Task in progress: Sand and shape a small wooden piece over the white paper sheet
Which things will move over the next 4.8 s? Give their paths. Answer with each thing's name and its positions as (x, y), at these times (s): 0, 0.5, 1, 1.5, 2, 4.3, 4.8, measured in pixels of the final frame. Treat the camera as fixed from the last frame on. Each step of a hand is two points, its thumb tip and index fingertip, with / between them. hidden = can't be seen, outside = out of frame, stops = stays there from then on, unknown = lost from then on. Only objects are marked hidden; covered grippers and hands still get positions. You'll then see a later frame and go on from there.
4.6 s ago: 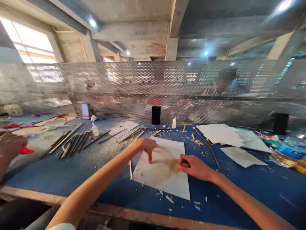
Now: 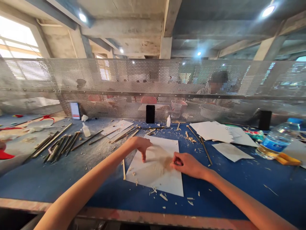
small wooden piece: (173, 163) (171, 166) (174, 158) (170, 169) (171, 163) stops

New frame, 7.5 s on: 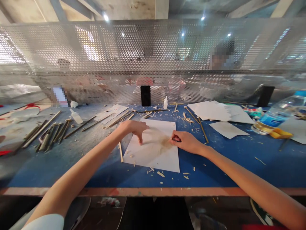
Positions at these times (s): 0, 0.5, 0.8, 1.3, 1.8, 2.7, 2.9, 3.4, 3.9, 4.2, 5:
small wooden piece: (171, 139) (169, 146) (169, 146) (171, 139) (170, 143) (169, 142) (169, 140) (170, 140) (165, 131) (166, 128) (178, 117)
white sandpaper sheet: (153, 145) (154, 147) (154, 147) (153, 145) (153, 151) (153, 155) (153, 153) (152, 155) (155, 153) (156, 152) (159, 154)
right hand: (169, 143)/(173, 144) (169, 147)/(172, 147) (169, 146)/(173, 147) (170, 143)/(174, 144) (168, 145)/(173, 145) (167, 145)/(171, 144) (168, 143)/(172, 143) (168, 143)/(172, 142) (164, 133)/(167, 133) (164, 130)/(167, 129) (178, 115)/(178, 116)

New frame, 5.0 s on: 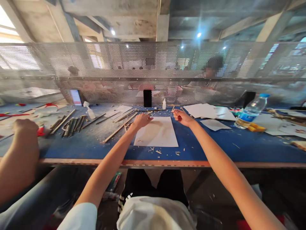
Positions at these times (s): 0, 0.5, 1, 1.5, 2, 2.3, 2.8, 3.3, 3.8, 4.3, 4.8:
small wooden piece: (173, 112) (171, 113) (162, 119) (162, 118) (165, 118) (163, 118) (163, 118) (165, 118) (168, 120) stops
left hand: (151, 118)/(148, 121) (158, 115)/(155, 116) (164, 120)/(160, 119) (163, 121)/(161, 120) (163, 120)/(163, 119) (163, 120)/(162, 119) (163, 121)/(162, 120) (164, 120)/(160, 121) (160, 117)/(156, 119) (156, 116)/(154, 118) (155, 118)/(152, 121)
right hand: (173, 111)/(174, 112) (172, 113)/(171, 113) (165, 120)/(163, 120) (164, 119)/(163, 121) (164, 119)/(163, 122) (165, 119)/(164, 121) (163, 119)/(164, 120) (164, 117)/(167, 120) (165, 120)/(168, 122) stops

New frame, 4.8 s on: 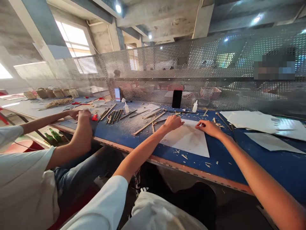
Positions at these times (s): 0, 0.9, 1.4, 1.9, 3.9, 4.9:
left hand: (184, 122)/(179, 124) (184, 122)/(179, 123) (184, 122)/(179, 123) (184, 122)/(179, 124) (182, 131)/(180, 125) (182, 130)/(180, 125)

